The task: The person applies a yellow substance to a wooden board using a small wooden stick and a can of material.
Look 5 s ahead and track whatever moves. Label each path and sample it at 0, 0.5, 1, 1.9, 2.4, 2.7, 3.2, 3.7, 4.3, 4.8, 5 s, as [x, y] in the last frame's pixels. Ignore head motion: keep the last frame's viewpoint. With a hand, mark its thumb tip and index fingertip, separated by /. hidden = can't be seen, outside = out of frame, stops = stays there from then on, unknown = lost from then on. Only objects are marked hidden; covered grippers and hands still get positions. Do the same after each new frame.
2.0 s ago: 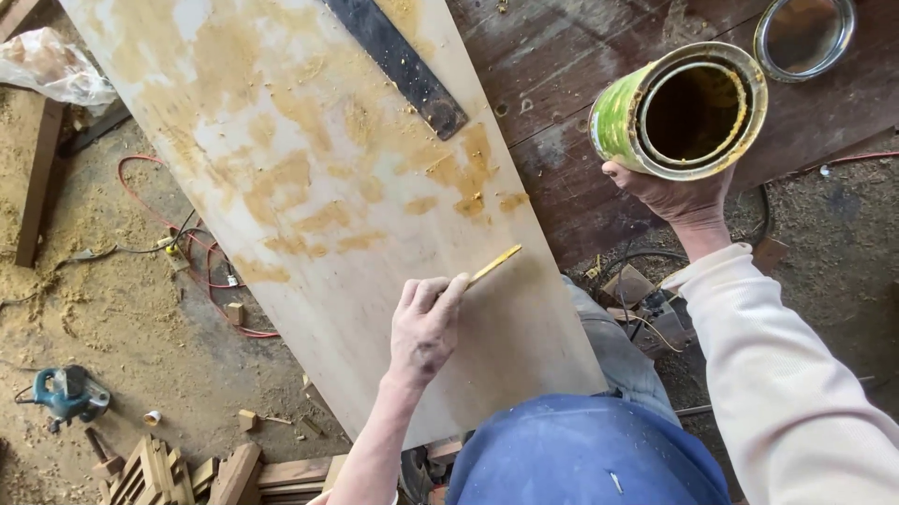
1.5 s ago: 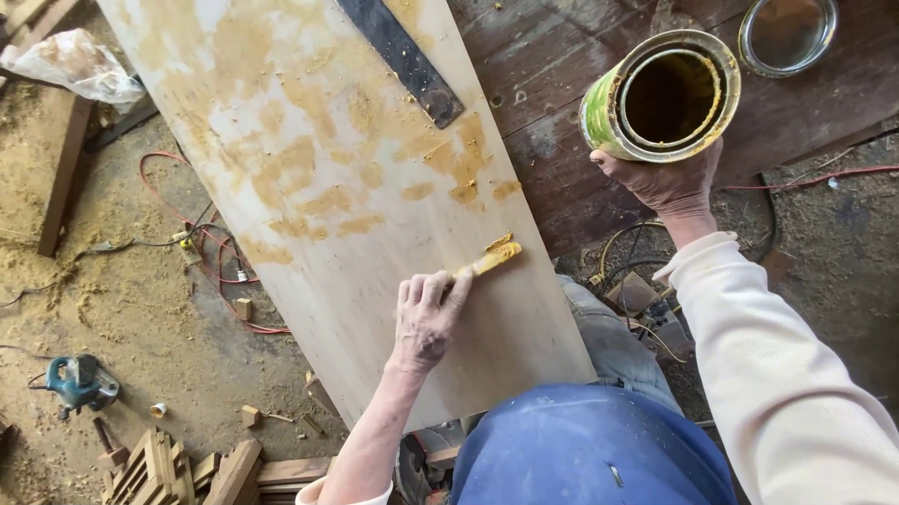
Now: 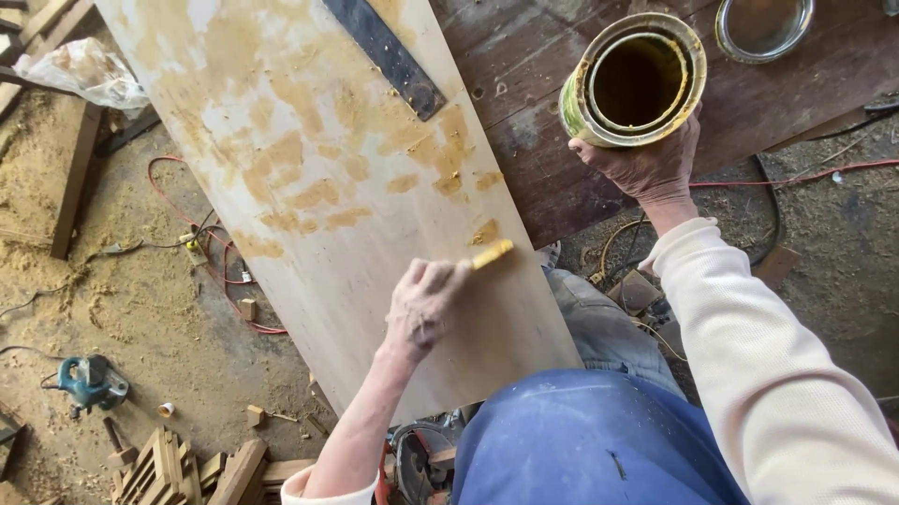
small flat wooden stick: [478, 261] [459, 245] [473, 255] [475, 230] [449, 219] [437, 217] [453, 243] [446, 222] [425, 200] [438, 190] [449, 189]
left hand: [430, 283]/[465, 260] [427, 279]/[448, 263] [441, 277]/[461, 266] [450, 251]/[468, 243] [422, 252]/[442, 231] [414, 254]/[433, 229] [421, 271]/[443, 250] [419, 258]/[439, 230] [411, 233]/[422, 207] [425, 226]/[437, 201] [429, 228]/[445, 196]

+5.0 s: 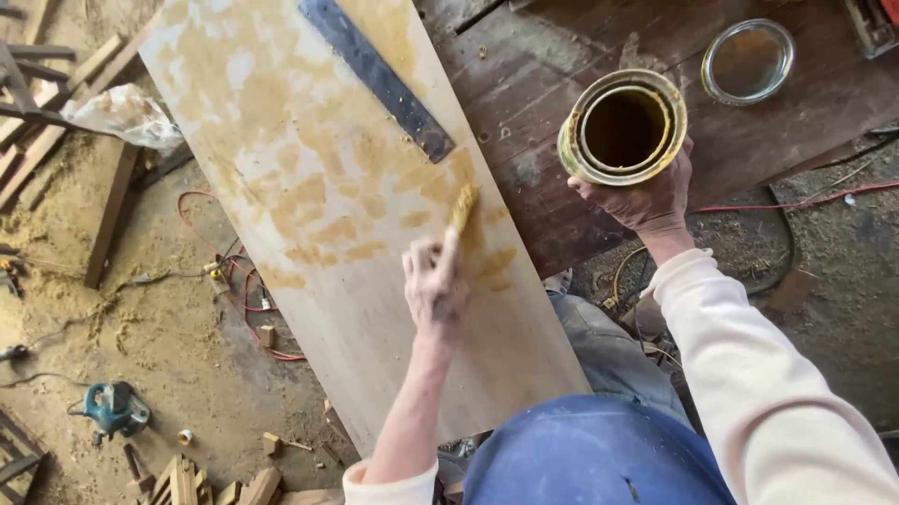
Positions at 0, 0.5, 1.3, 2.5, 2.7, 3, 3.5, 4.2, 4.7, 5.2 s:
small flat wooden stick: [458, 222] [401, 255] [415, 286] [403, 286] [403, 293] [404, 299] [410, 291] [411, 291] [403, 285] [395, 282]
left hand: [440, 258]/[454, 229] [392, 289]/[399, 266] [395, 320]/[409, 294] [392, 317]/[395, 294] [391, 323]/[394, 301] [393, 329]/[394, 307] [404, 323]/[400, 300] [402, 323]/[402, 300] [394, 313]/[395, 290] [381, 307]/[384, 286]

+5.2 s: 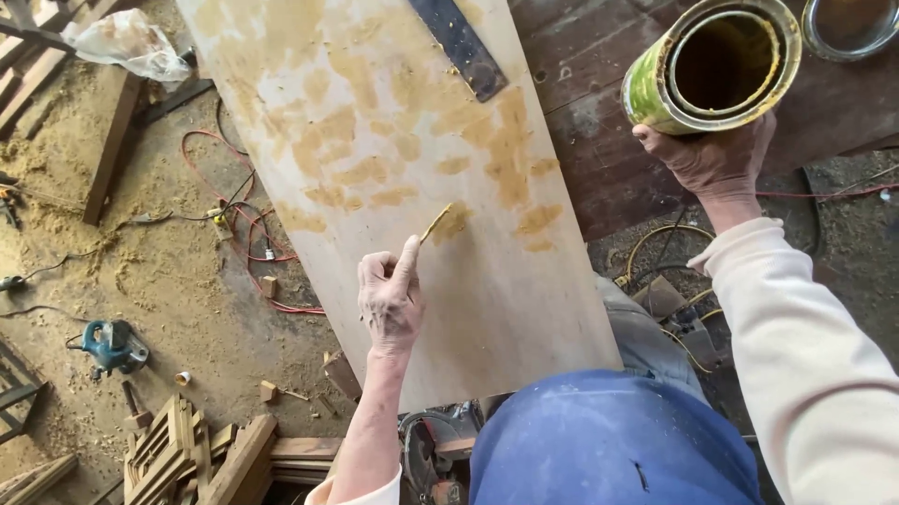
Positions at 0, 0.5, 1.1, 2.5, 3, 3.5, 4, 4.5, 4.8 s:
small flat wooden stick: [426, 234] [438, 237] [430, 244] [466, 231] [467, 225] [460, 230] [475, 209] [465, 254] [469, 247]
left hand: [408, 260]/[414, 237] [402, 282]/[431, 247] [410, 276]/[425, 254] [444, 258]/[456, 237] [452, 260]/[461, 233] [446, 255]/[454, 231] [453, 254]/[466, 218] [449, 294]/[461, 265] [454, 297]/[463, 266]
right hand: [635, 130]/[697, 67] [637, 128]/[706, 59] [638, 133]/[711, 62] [636, 131]/[710, 61] [636, 129]/[710, 57] [633, 127]/[709, 54] [637, 125]/[703, 57] [638, 125]/[735, 49] [635, 125]/[733, 48]

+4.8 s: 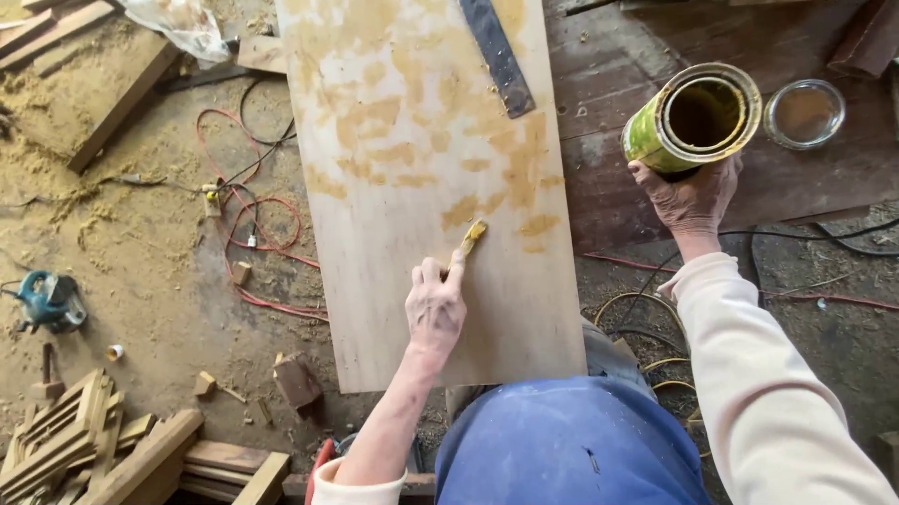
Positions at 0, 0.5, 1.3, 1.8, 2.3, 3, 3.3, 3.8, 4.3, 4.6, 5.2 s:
small flat wooden stick: [466, 244] [456, 268] [460, 273] [457, 265] [433, 253] [449, 251] [439, 265] [448, 266] [439, 260] [433, 276] [434, 275]
left hand: [443, 288]/[458, 259] [437, 308]/[450, 279] [434, 303]/[450, 275] [430, 297]/[451, 269] [414, 288]/[429, 264] [425, 291]/[441, 260] [426, 304]/[432, 279] [428, 299]/[441, 276] [410, 297]/[429, 268] [407, 307]/[421, 282] [412, 302]/[424, 276]
right hand: [627, 162]/[709, 116] [629, 164]/[705, 118] [628, 161]/[692, 120] [626, 160]/[692, 120] [629, 159]/[693, 120] [628, 158]/[696, 120] [630, 163]/[697, 125] [632, 165]/[704, 129] [631, 162]/[698, 128] stops

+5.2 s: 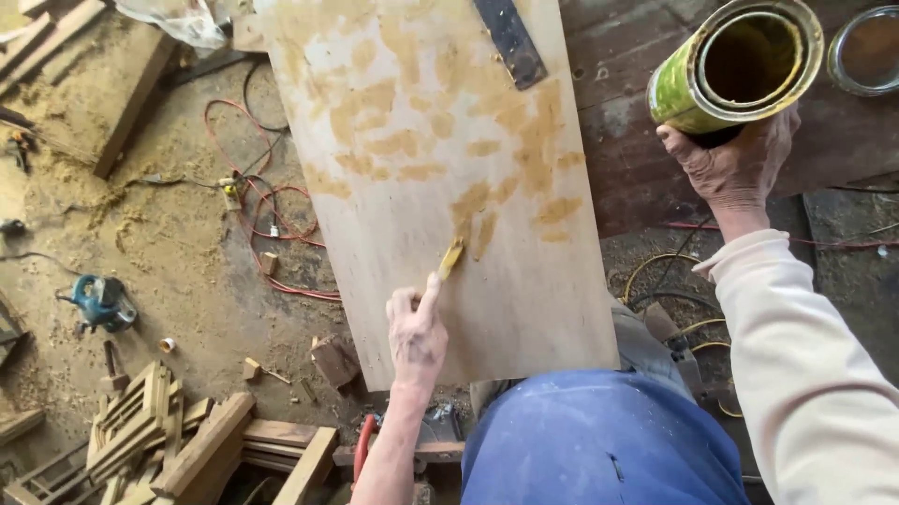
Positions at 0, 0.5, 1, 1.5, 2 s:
small flat wooden stick: [445, 268] [449, 258] [454, 207] [481, 188] [497, 260]
left hand: [424, 297]/[435, 271] [437, 283]/[443, 258] [439, 243]/[444, 219] [465, 226]/[470, 198] [480, 289]/[487, 265]

